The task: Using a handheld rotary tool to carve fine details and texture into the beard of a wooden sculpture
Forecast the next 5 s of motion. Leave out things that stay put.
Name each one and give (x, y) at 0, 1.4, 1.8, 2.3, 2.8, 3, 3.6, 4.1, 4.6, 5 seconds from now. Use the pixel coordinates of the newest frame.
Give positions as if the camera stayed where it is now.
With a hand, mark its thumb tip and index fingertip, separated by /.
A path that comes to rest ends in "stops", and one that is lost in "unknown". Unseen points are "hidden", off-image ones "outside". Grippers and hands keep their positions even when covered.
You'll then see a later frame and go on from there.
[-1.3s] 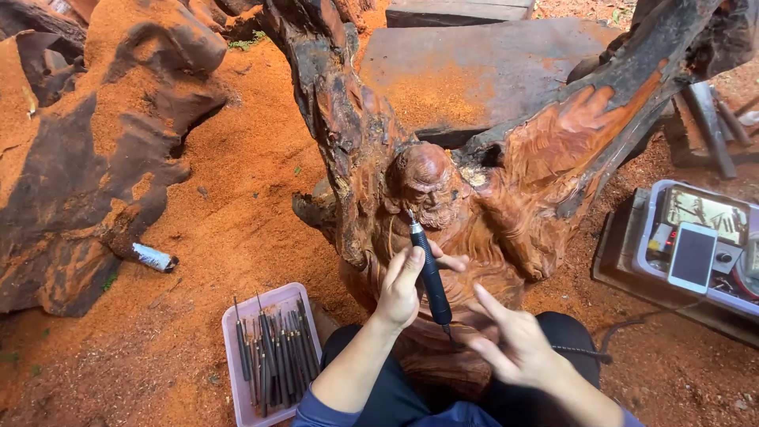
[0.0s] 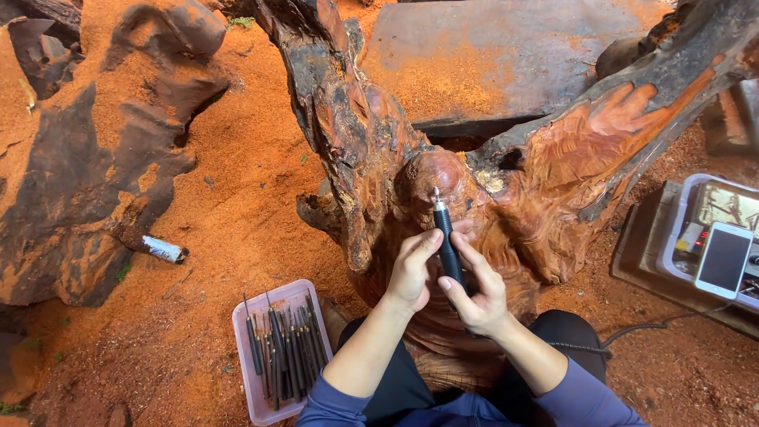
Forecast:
black corded rotary carving tool: (448, 249) (465, 247) (460, 246) (464, 246) (460, 245) (458, 242) (471, 243) (460, 246) (466, 238) (462, 244)
left hand: (443, 220)/(458, 230) (463, 213)/(477, 226) (452, 212)/(472, 219) (460, 212)/(477, 216) (448, 213)/(469, 216) (446, 208)/(472, 216) (471, 206)/(487, 217) (447, 225)/(468, 221) (476, 206)/(486, 220) (475, 209)/(487, 221)
right hand: (444, 283)/(457, 236) (458, 271)/(474, 225) (453, 273)/(463, 225) (453, 276)/(468, 225) (452, 274)/(463, 223) (451, 268)/(460, 219) (458, 273)/(475, 224) (465, 275)/(485, 228) (448, 265)/(467, 222) (439, 269)/(456, 228)

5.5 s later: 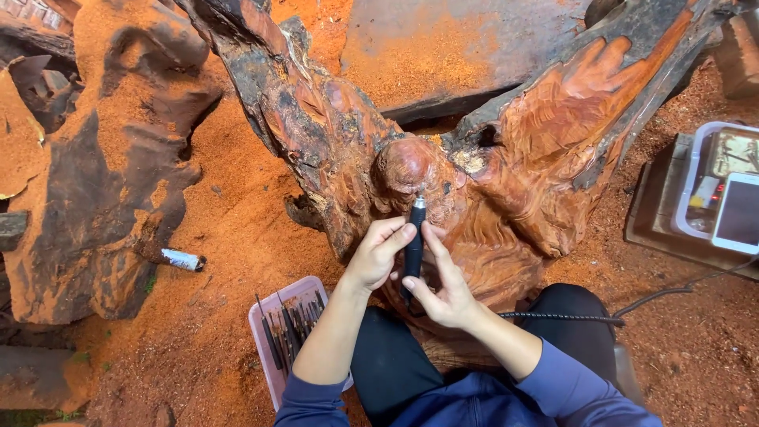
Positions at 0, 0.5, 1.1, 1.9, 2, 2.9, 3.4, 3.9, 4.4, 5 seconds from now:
black corded rotary carving tool: (414, 246) (409, 239) (414, 239) (422, 238) (425, 238) (428, 237) (420, 246) (429, 244) (470, 274) (421, 283)
left hand: (414, 221)/(421, 243) (410, 217)/(427, 222) (416, 212)/(426, 230) (420, 212)/(431, 227) (424, 210)/(434, 227) (422, 212)/(430, 231) (422, 218)/(437, 218) (433, 222)/(449, 222) (459, 255)/(469, 268) (412, 256)/(417, 280)
right hand: (411, 278)/(430, 220) (403, 270)/(423, 215) (408, 270)/(430, 213) (419, 271)/(434, 212) (422, 269)/(436, 211) (427, 269)/(438, 208) (419, 274)/(423, 221) (423, 266)/(438, 212) (464, 288)/(464, 250) (430, 303)/(422, 246)

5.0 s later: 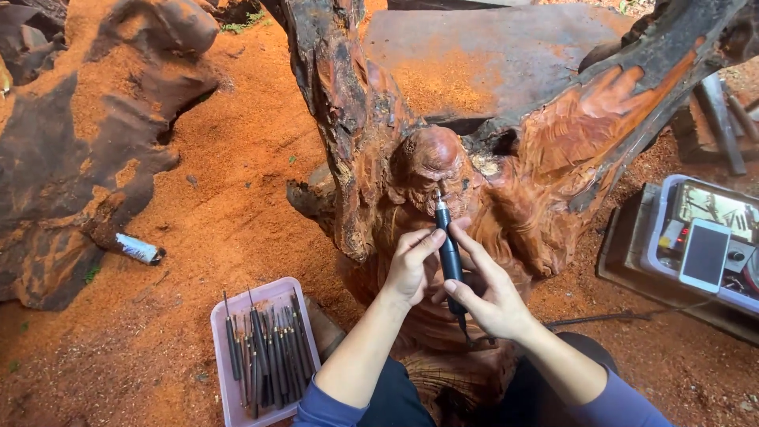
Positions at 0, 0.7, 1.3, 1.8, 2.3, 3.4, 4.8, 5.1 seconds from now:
black corded rotary carving tool: (449, 256) (445, 250) (467, 246) (474, 243) stops
left hand: (449, 224)/(451, 248) (442, 214)/(447, 237) (466, 211)/(467, 234) (474, 208)/(478, 229) (474, 210)/(481, 228) (470, 214)/(479, 214) (472, 217)/(484, 220) (475, 218)/(485, 222)
right hand: (450, 281)/(450, 224) (442, 279)/(451, 217) (464, 266)/(464, 216) (473, 262)/(472, 215) (473, 262)/(473, 217) (466, 263)/(466, 223) stops

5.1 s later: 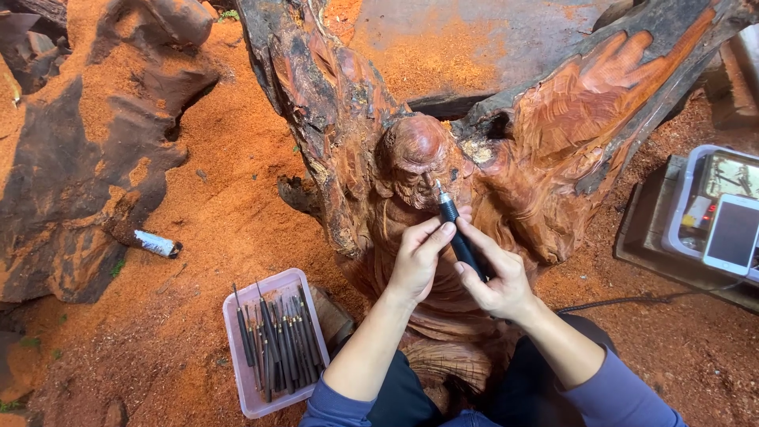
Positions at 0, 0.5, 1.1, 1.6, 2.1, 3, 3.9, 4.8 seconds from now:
black corded rotary carving tool: (463, 246) (458, 245) (462, 241) (463, 240) (465, 239) (447, 251) (461, 240) (462, 244)
left hand: (459, 218)/(470, 222) (452, 217)/(462, 221) (456, 213)/(464, 224) (458, 209)/(463, 229) (449, 221)/(464, 208) (436, 233)/(458, 224) (451, 228)/(468, 219) (459, 218)/(469, 210)
right hand: (455, 261)/(455, 219) (449, 262)/(443, 221) (457, 258)/(452, 216) (465, 257)/(459, 215) (467, 263)/(460, 215) (448, 291)/(449, 229) (464, 271)/(469, 217) (459, 261)/(459, 221)

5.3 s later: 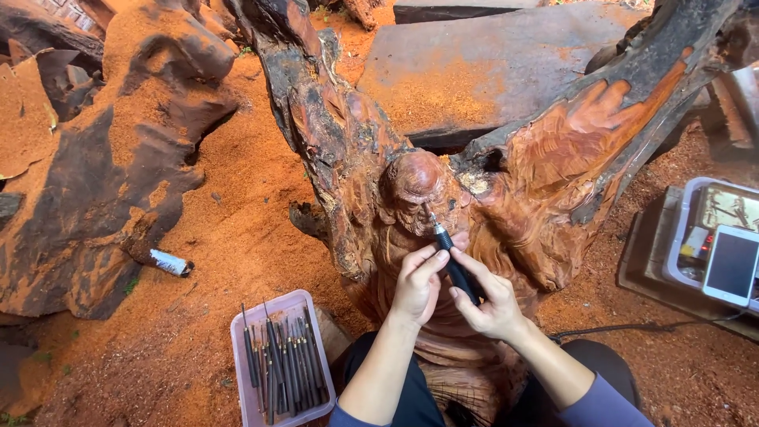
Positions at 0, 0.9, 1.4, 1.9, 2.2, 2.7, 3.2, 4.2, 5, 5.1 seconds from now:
black corded rotary carving tool: (458, 270) (470, 259) (470, 259) (469, 258) (470, 257) (536, 244) (577, 297) (524, 282) (471, 240) (470, 240)
left hand: (450, 248)/(460, 238) (459, 238)/(469, 235) (458, 235)/(466, 242) (457, 234)/(466, 243) (458, 235)/(466, 240) (447, 333)/(460, 321) (424, 417)/(438, 396) (458, 310)/(466, 294) (455, 231)/(472, 226) (455, 229)/(472, 227)
right hand: (449, 288)/(447, 252) (475, 279)/(466, 241) (478, 279)/(466, 239) (477, 279)/(466, 237) (476, 278)/(465, 235) (525, 274)/(535, 226) (575, 316)/(568, 284) (522, 299)/(535, 260) (480, 256)/(466, 232) (479, 256)/(465, 231)

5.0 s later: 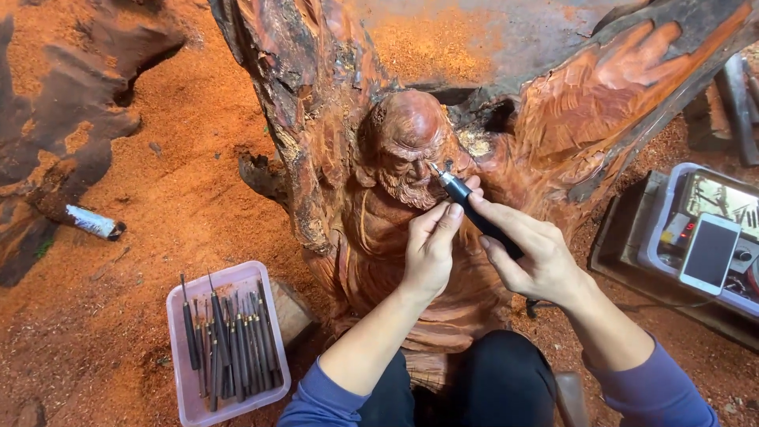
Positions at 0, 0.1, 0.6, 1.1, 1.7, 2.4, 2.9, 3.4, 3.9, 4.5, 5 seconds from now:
left hand: (464, 200)/(487, 194) (463, 197)/(486, 195) (465, 195)/(489, 209) (463, 195)/(489, 210) (458, 198)/(481, 210) (461, 208)/(479, 186) (466, 206)/(484, 185) (463, 198)/(489, 206) (463, 198)/(489, 205) (463, 198)/(487, 205) (467, 197)/(490, 200)

